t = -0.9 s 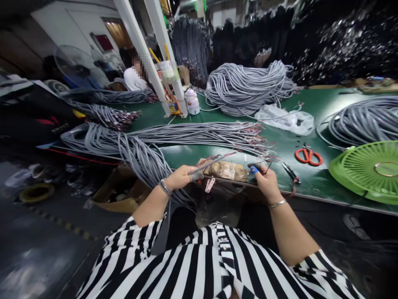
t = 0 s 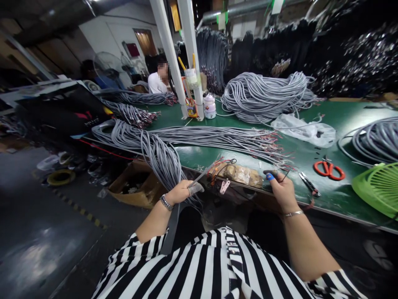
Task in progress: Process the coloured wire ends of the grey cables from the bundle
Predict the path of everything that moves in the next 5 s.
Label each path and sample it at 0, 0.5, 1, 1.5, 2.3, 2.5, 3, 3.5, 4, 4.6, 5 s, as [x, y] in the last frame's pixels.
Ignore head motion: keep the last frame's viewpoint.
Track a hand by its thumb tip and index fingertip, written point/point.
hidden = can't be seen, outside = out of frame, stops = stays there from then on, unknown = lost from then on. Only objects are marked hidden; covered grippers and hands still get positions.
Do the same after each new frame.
grey cable with coloured wire ends: [195, 181] [204, 197] [213, 223] [207, 208] [217, 201] [215, 205] [205, 204] hidden hidden hidden hidden
grey cable with coloured wire ends: hidden hidden hidden hidden hidden hidden hidden hidden [209, 140] [239, 220] [197, 208]
left hand: [202, 188]/[202, 192] [196, 199]/[193, 204] [217, 229]/[216, 227] [212, 210]/[212, 210] [221, 201]/[221, 202] [219, 205]/[219, 207] [207, 205]/[211, 203] [215, 152]/[215, 146] [211, 142]/[207, 144] [236, 227]/[240, 227] [199, 213]/[198, 217]
right hand: [267, 175]/[264, 172] [237, 194]/[237, 189] [221, 221]/[227, 227] [234, 189]/[230, 199] [229, 176]/[222, 186] [232, 178]/[224, 190] [256, 183]/[252, 190] [266, 170]/[264, 178] [264, 171]/[262, 175] [265, 172]/[263, 174] [259, 177]/[259, 178]

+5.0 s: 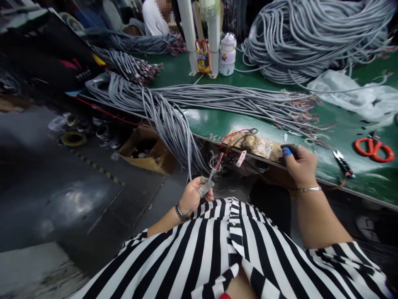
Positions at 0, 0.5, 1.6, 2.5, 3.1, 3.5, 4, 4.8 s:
grey cable with coloured wire ends: [210, 179] [218, 182] [216, 172] [204, 168] [194, 173] [196, 171] [193, 171] [209, 180]
left hand: [213, 184]/[210, 187] [220, 188]/[215, 188] [220, 171]/[219, 175] [208, 168]/[208, 171] [195, 171]/[198, 183] [196, 169]/[200, 179] [196, 170]/[196, 179] [210, 181]/[208, 181]
right hand: [284, 151]/[282, 153] [222, 181]/[225, 180] [237, 189]/[239, 193] [217, 201]/[221, 204] [196, 170]/[200, 159] [204, 171]/[205, 167] [219, 183]/[215, 185] [215, 177]/[215, 178]

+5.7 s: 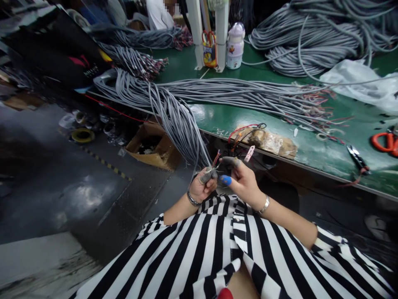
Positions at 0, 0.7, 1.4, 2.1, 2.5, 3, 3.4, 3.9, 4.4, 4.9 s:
grey cable with coloured wire ends: [211, 172] [201, 170] [222, 195] [234, 163] [237, 163] [239, 164] [241, 165] [234, 187] [235, 168] [239, 163]
left hand: [209, 170]/[212, 177] [204, 167]/[204, 178] [223, 193]/[225, 195] [238, 166]/[236, 163] [241, 165]/[239, 164] [243, 166]/[241, 165] [244, 168]/[241, 168] [237, 187]/[236, 186] [236, 170]/[235, 169] [242, 164]/[240, 164]
right hand: [223, 177]/[222, 166] [236, 182]/[239, 186] [240, 176]/[241, 181] [252, 150]/[249, 161] [256, 145]/[247, 157] [256, 144]/[247, 157] [256, 145]/[246, 156] [262, 151]/[251, 162] [255, 146]/[247, 158] [256, 144]/[246, 155]

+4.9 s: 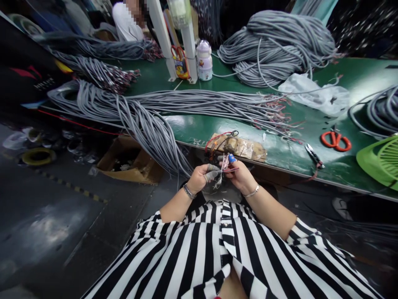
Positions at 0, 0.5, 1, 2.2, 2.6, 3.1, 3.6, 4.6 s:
grey cable with coloured wire ends: [216, 172] [218, 173] [209, 190] [208, 181] [210, 185] [206, 187] [208, 184] [209, 190]
left hand: [219, 173]/[219, 172] [220, 175]/[219, 174] [211, 191]/[211, 191] [209, 180]/[208, 180] [212, 184]/[212, 185] [205, 187]/[208, 183] [210, 189]/[211, 189] [211, 192]/[209, 194]
right hand: [229, 152]/[223, 163] [235, 153]/[224, 163] [231, 169]/[229, 174] [214, 194]/[212, 198] [228, 193]/[218, 186] [223, 191]/[222, 194] [223, 193]/[222, 198] [226, 177]/[232, 181]

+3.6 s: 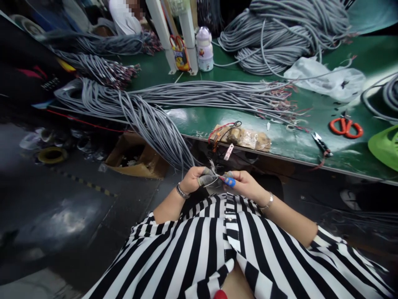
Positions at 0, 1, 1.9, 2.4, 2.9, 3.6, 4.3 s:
grey cable with coloured wire ends: [211, 174] [212, 180] [216, 164] [215, 177] [214, 173] [216, 184] [218, 186]
left hand: [213, 178]/[214, 179] [215, 182]/[213, 184] [220, 166]/[217, 168] [219, 179]/[216, 181] [213, 176]/[215, 174] [216, 187]/[221, 184] [217, 189]/[222, 188]
right hand: [226, 181]/[225, 187] [229, 167]/[235, 171] [233, 150]/[231, 164] [226, 162]/[235, 170] [242, 157]/[239, 172] [240, 172]/[234, 174] [236, 176]/[233, 177]

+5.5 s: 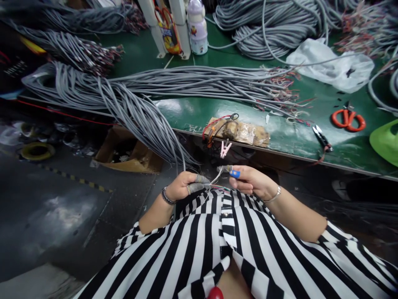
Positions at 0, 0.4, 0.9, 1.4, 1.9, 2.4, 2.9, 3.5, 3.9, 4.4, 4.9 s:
grey cable with coloured wire ends: [205, 184] [206, 185] [206, 186] [207, 185] [196, 179] [201, 184] [205, 180] [214, 156] [215, 158] [216, 160] [209, 185]
left hand: [204, 188]/[209, 185] [205, 188]/[210, 185] [205, 188]/[211, 185] [207, 188]/[213, 185] [195, 182]/[200, 179] [204, 187]/[208, 186] [205, 182]/[209, 181] [216, 158]/[218, 156] [219, 161]/[220, 160] [219, 163]/[219, 163] [211, 187]/[213, 188]
right hand: [230, 173]/[233, 178] [225, 175]/[225, 177] [227, 175]/[229, 179] [226, 175]/[222, 175] [237, 172]/[233, 168] [214, 186]/[211, 185] [238, 153]/[242, 162] [233, 139]/[226, 151] [231, 137]/[225, 150] [234, 138]/[227, 152] [235, 153]/[228, 164]

